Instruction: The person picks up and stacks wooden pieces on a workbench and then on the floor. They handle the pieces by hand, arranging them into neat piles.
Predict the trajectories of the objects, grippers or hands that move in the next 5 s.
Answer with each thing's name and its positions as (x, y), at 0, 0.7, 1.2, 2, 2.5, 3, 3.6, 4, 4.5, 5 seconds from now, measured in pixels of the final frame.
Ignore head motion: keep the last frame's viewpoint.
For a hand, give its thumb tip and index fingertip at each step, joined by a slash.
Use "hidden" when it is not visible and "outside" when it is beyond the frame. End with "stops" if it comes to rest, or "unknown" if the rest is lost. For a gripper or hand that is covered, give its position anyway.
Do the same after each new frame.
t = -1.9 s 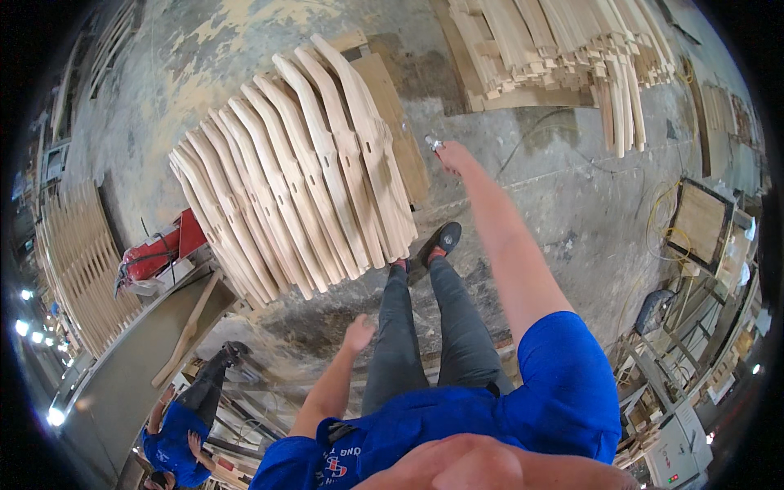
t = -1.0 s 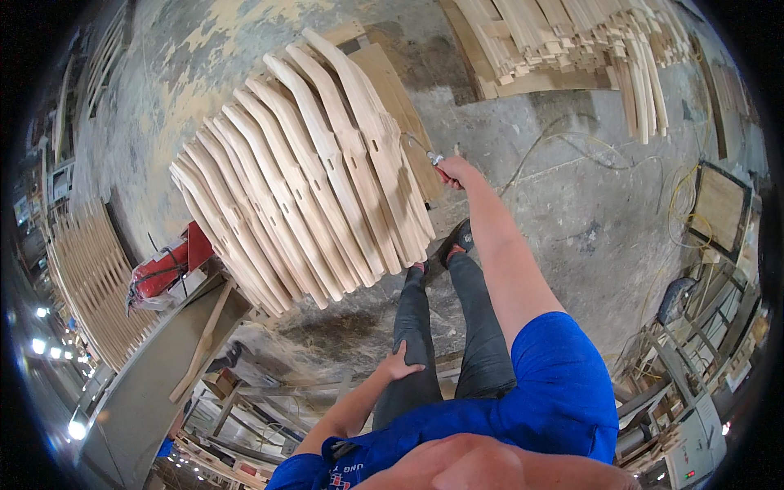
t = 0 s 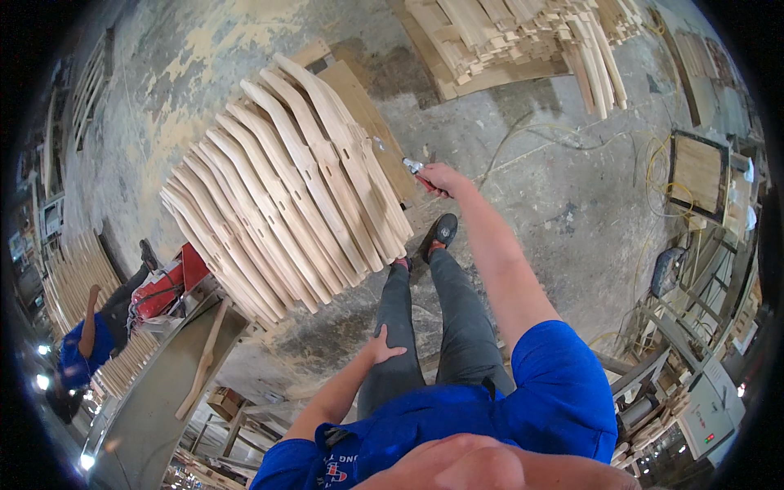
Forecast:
metal glue gun with red handle and hose: (415, 169) (412, 162) (425, 164) (417, 159) (413, 159) (418, 170) (403, 213) (288, 237) stops
right hand: (417, 171)/(419, 181) (415, 163)/(419, 174) (424, 166)/(429, 177) (417, 159)/(421, 172) (410, 160)/(416, 173) (422, 171)/(424, 181) (414, 222)/(410, 229) (391, 204)/(392, 205) (390, 179)/(393, 187) (377, 186)/(378, 195)

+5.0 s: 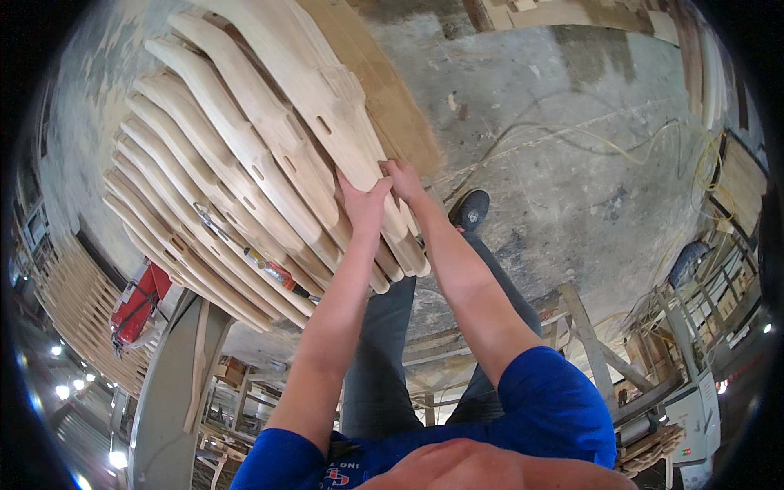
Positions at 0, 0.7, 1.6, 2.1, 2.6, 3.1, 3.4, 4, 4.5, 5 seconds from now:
bundle of long slotted wooden pieces: (341, 122) (352, 131) (385, 273) (451, 375) outside outside (478, 473) (385, 394) (381, 390) (392, 399)
left hand: (388, 176)/(348, 155) (390, 178)/(338, 155) (349, 330)/(331, 289) (387, 402)/(375, 351) outside outside (447, 487)/(461, 464) (377, 396)/(374, 372) (383, 386)/(381, 383) (396, 413)/(394, 396)
right hand: (381, 160)/(382, 168) (380, 150)/(376, 160) (436, 343)/(444, 273) (472, 419)/(496, 352) outside outside (429, 489)/(455, 476) (382, 410)/(387, 390) (399, 398)/(400, 377) (407, 411)/(409, 390)

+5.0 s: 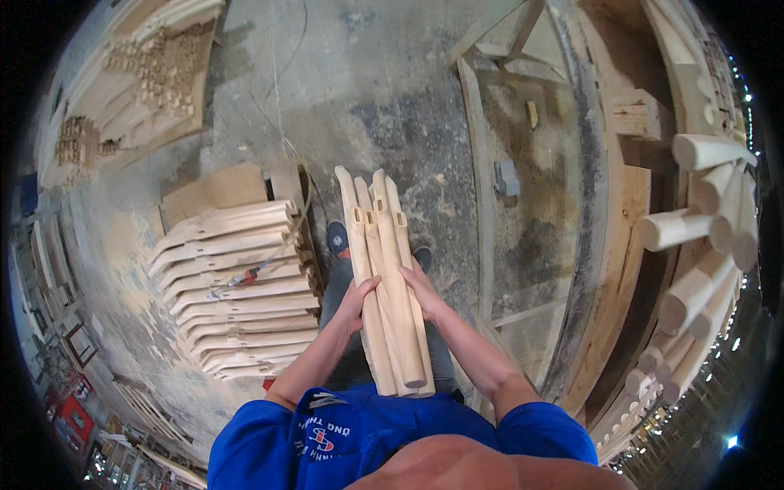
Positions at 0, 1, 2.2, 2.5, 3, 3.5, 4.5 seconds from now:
bundle of long slotted wooden pieces: (386, 276) (759, 262) (714, 241) (721, 233) (721, 233) (721, 233) hidden

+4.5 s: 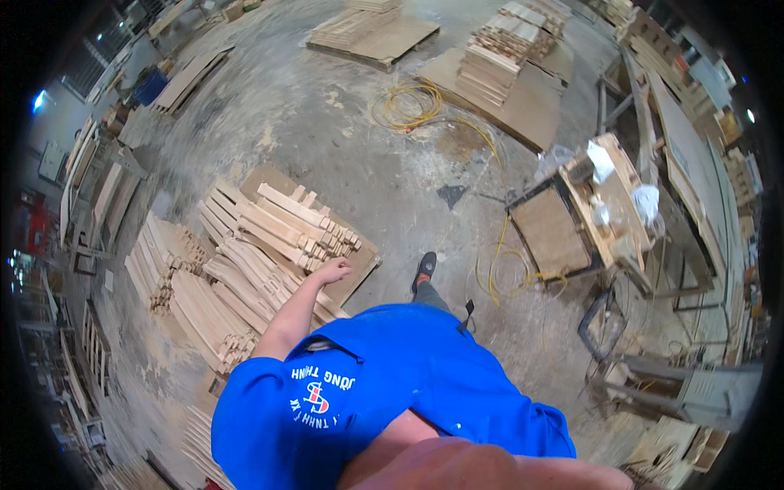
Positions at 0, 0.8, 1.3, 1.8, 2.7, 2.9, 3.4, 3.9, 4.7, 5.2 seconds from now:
left hand: (353, 270)/(353, 269) (324, 167)/(324, 170) (342, 64)/(343, 66) (329, 51)/(328, 56) (369, 29)/(368, 33) (373, 24)/(373, 28) (377, 13)/(373, 20) (396, 8)/(394, 13) (384, 9)/(372, 13) (378, 18)/(370, 15)
right hand: (476, 355)/(475, 361) (442, 133)/(445, 136) (430, 104)/(433, 112) (407, 43)/(410, 47) (439, 11)/(441, 14) (434, 3)/(435, 8) (415, 9)/(413, 13) (412, 6)/(410, 10) (392, 19)/(390, 22) (384, 33)/(381, 33)

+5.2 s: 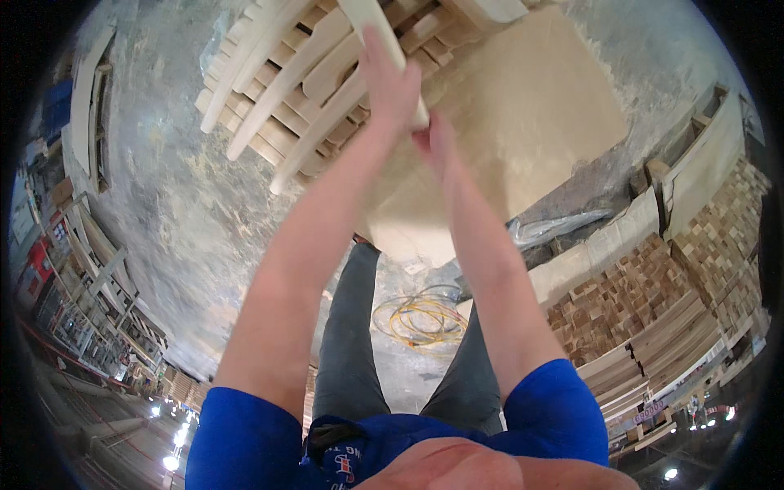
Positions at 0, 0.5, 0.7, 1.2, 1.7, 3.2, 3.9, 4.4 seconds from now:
bundle of short curved wooden pieces: (382, 43) (382, 80) (372, 176) (272, 249) (283, 253) (438, 192) stops
bundle of short curved wooden pieces: outside outside outside outside outside hidden (445, 65) (420, 119)
left hand: (414, 62)/(366, 27) (421, 162)/(373, 119) (414, 255)/(358, 226) (304, 275)/(287, 263) (316, 279)/(301, 271) (428, 242)/(409, 219) (445, 42)/(420, 36) (425, 161)/(399, 104)
right hand: (429, 110)/(415, 109) (414, 126)/(408, 118) (415, 228)/(426, 190) (296, 270)/(301, 240) (314, 272)/(317, 258) (499, 137)/(478, 137) (482, 95)/(471, 88) (423, 199)/(413, 191)

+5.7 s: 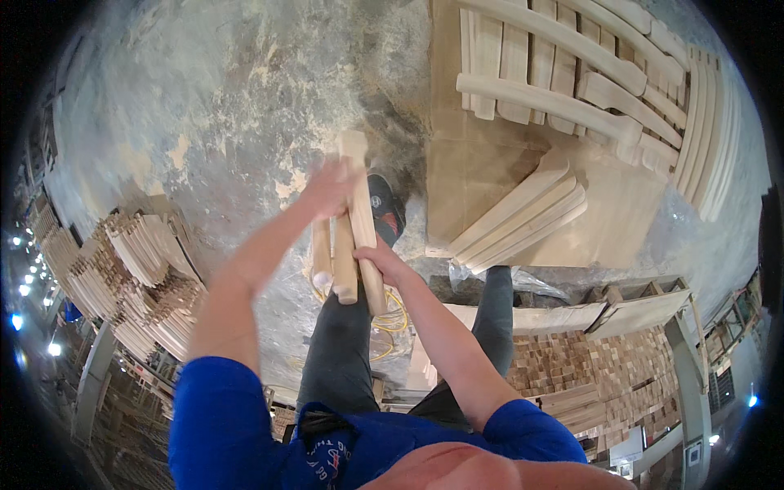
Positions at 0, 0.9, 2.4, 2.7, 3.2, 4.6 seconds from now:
bundle of short curved wooden pieces: (348, 227) (371, 143) (349, 128) (345, 131) (353, 121) (381, 207)
left hand: (342, 211)/(363, 166) (390, 184)/(381, 175) (365, 199)/(369, 192) (364, 200)/(351, 189) (359, 187)/(346, 184) (387, 276)/(355, 263)
right hand: (353, 249)/(355, 230) (404, 173)/(397, 181) (393, 155)/(411, 132) (377, 162)/(386, 150) (375, 171)/(386, 156) (405, 272)/(394, 244)

